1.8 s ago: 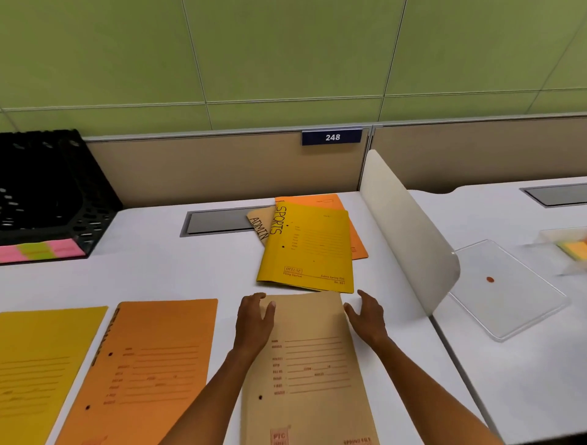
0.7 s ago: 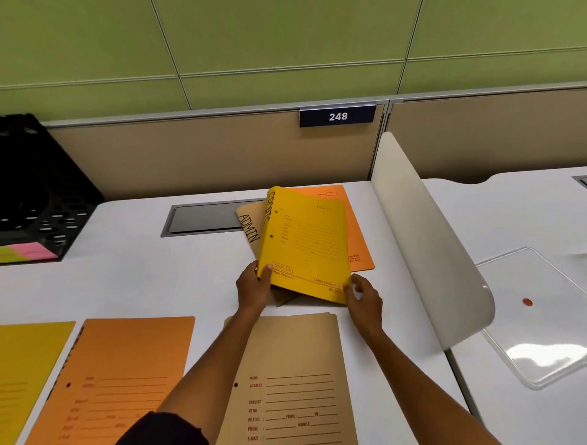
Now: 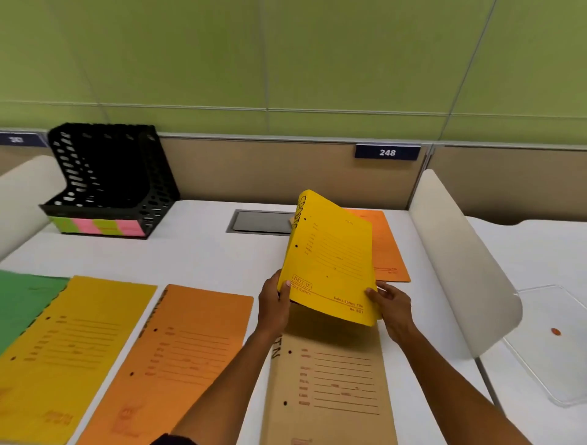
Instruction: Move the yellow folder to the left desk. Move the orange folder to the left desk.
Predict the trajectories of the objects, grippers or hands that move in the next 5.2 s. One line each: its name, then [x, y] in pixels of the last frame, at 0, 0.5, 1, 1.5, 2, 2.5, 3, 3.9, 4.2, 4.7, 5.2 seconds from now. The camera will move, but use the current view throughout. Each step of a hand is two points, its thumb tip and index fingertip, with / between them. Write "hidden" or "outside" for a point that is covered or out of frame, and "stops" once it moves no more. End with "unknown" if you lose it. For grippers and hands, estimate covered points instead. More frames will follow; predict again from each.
yellow SPORTS folder: [332, 258] [265, 298] [185, 312] [145, 307] [131, 318] [128, 330] [134, 331] [113, 325] stops
left hand: [287, 280]/[286, 270] [188, 358]/[180, 327] [71, 403]/[61, 372] [27, 365]/[24, 357] outside/[3, 361] outside outside [82, 405]/[84, 364] [164, 410]/[164, 369] [251, 392]/[247, 353] [302, 319]/[296, 296]
right hand: [369, 290]/[373, 283] [298, 355]/[304, 334] [210, 365]/[217, 345] [156, 338]/[158, 325] [120, 351]/[129, 337] [88, 382]/[96, 369] [56, 403]/[89, 371] [131, 421]/[185, 381] [229, 429]/[278, 395] [304, 411]/[348, 384] [339, 339]/[375, 324]

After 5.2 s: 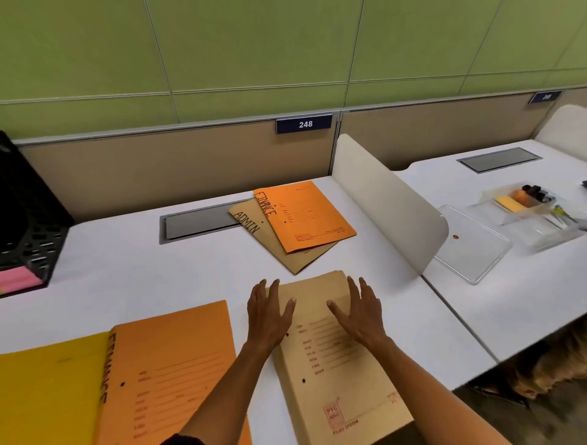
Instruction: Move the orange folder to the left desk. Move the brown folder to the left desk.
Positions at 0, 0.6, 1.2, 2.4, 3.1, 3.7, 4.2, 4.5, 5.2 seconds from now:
orange FINANCE folder: [303, 215] [303, 215] [305, 213] [314, 234] [258, 312] [197, 379] [192, 379] [170, 375] [170, 375]
left hand: [291, 297]/[275, 279] [296, 256]/[284, 245] [305, 233]/[294, 237] [299, 257]/[289, 254] [208, 391]/[187, 377] outside outside outside [238, 354]/[210, 333]
right hand: [328, 301]/[351, 277] [338, 253]/[355, 238] [340, 232]/[350, 228] [355, 253]/[359, 247] [316, 357]/[310, 341] [251, 428]/[248, 408] [238, 431]/[244, 402] [223, 422]/[240, 383] [289, 332]/[307, 299]

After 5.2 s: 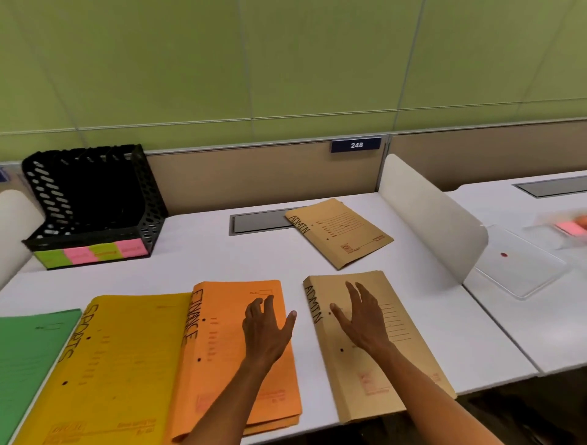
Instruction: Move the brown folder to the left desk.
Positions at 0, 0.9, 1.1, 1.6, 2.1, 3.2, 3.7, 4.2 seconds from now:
brown ADMIN folder: [339, 231] [339, 231] [339, 231] [341, 229] [347, 229] [376, 262] [391, 312] [392, 329]
left hand: [291, 312]/[270, 296] [344, 260]/[325, 254] [346, 258]/[325, 254] [354, 251]/[330, 248] [349, 244]/[341, 244] [362, 288]/[354, 279] [384, 355]/[365, 333] [379, 366]/[351, 347]
right hand: [333, 304]/[350, 282] [380, 254]/[395, 242] [376, 245]/[393, 233] [377, 240]/[389, 231] [386, 239]/[395, 234] [419, 281]/[420, 284] [441, 330]/[448, 330] [442, 346]/[447, 343]

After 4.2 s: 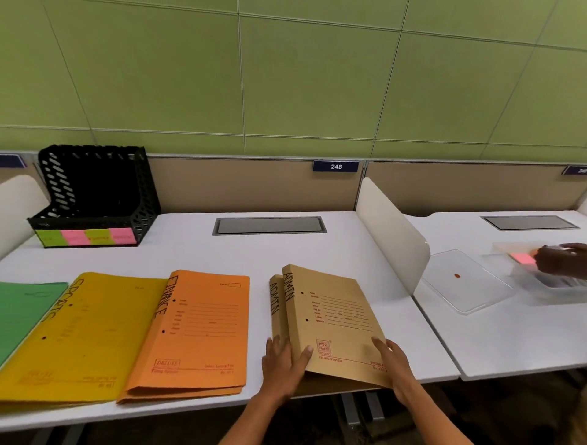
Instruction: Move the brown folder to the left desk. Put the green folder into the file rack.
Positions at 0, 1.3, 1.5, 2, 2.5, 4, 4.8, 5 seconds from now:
brown ADMIN folder: [335, 323] [321, 311] stops
light green HR folder: [23, 312] [23, 312] [23, 312] [23, 312] [23, 312] [23, 312] [46, 346] [39, 324]
left hand: [310, 346]/[293, 332] [285, 380]/[252, 360] [269, 381]/[235, 361] [188, 399]/[152, 377] outside outside outside outside
right hand: [372, 338]/[381, 340] [346, 350]/[359, 324] [328, 350]/[342, 321] [244, 366]/[268, 324] [87, 406]/[126, 348] outside/[10, 301] outside/[4, 293] outside

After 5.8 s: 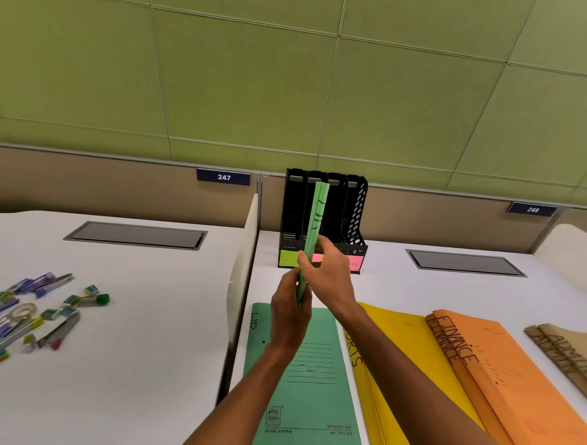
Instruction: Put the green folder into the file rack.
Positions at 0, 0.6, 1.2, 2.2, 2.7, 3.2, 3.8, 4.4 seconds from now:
light green HR folder: [312, 239] [316, 184] [316, 171] [296, 197] [303, 202] stops
dark green HR folder: [303, 376] [303, 376] [303, 376] [303, 376] [303, 376] [303, 376] [303, 376] [284, 372]
left hand: [309, 284]/[306, 274] [319, 242]/[303, 217] [296, 247]/[286, 227] [290, 260]/[280, 239] [287, 290]/[273, 267] [278, 347]/[258, 319] [273, 394]/[252, 370] [273, 383]/[263, 387]
right hand: [301, 252]/[308, 239] [318, 192]/[323, 178] [318, 176]/[324, 163] [293, 222]/[302, 206] [293, 274]/[306, 256] [304, 326]/[320, 305] [313, 394]/[335, 364] [317, 391]/[341, 370]

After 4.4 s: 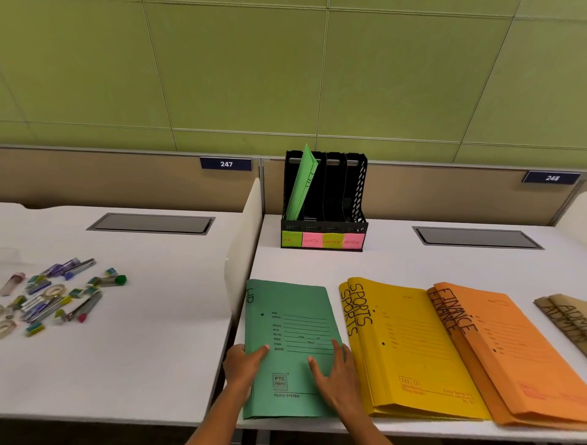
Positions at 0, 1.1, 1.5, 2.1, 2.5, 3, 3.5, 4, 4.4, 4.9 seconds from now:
dark green HR folder: [292, 347] [321, 210] [331, 206] [355, 180] [355, 174] [321, 144] [296, 168] [295, 172] [295, 182] [295, 182]
left hand: [268, 349]/[260, 353] [310, 250]/[305, 243] [339, 245]/[326, 226] [302, 249]/[292, 234] [301, 246]/[292, 228] [294, 239]/[285, 218] [301, 240]/[287, 219] [301, 241]/[286, 218] [296, 242]/[280, 218] [300, 269]/[283, 240]
right hand: [309, 357]/[335, 339] [301, 216]/[321, 208] [333, 203]/[334, 196] [362, 165]/[364, 156] [359, 164]/[362, 154] [324, 157]/[335, 145] [303, 185]/[307, 175] [301, 192]/[305, 180] [294, 208]/[305, 194] [303, 253]/[318, 234]

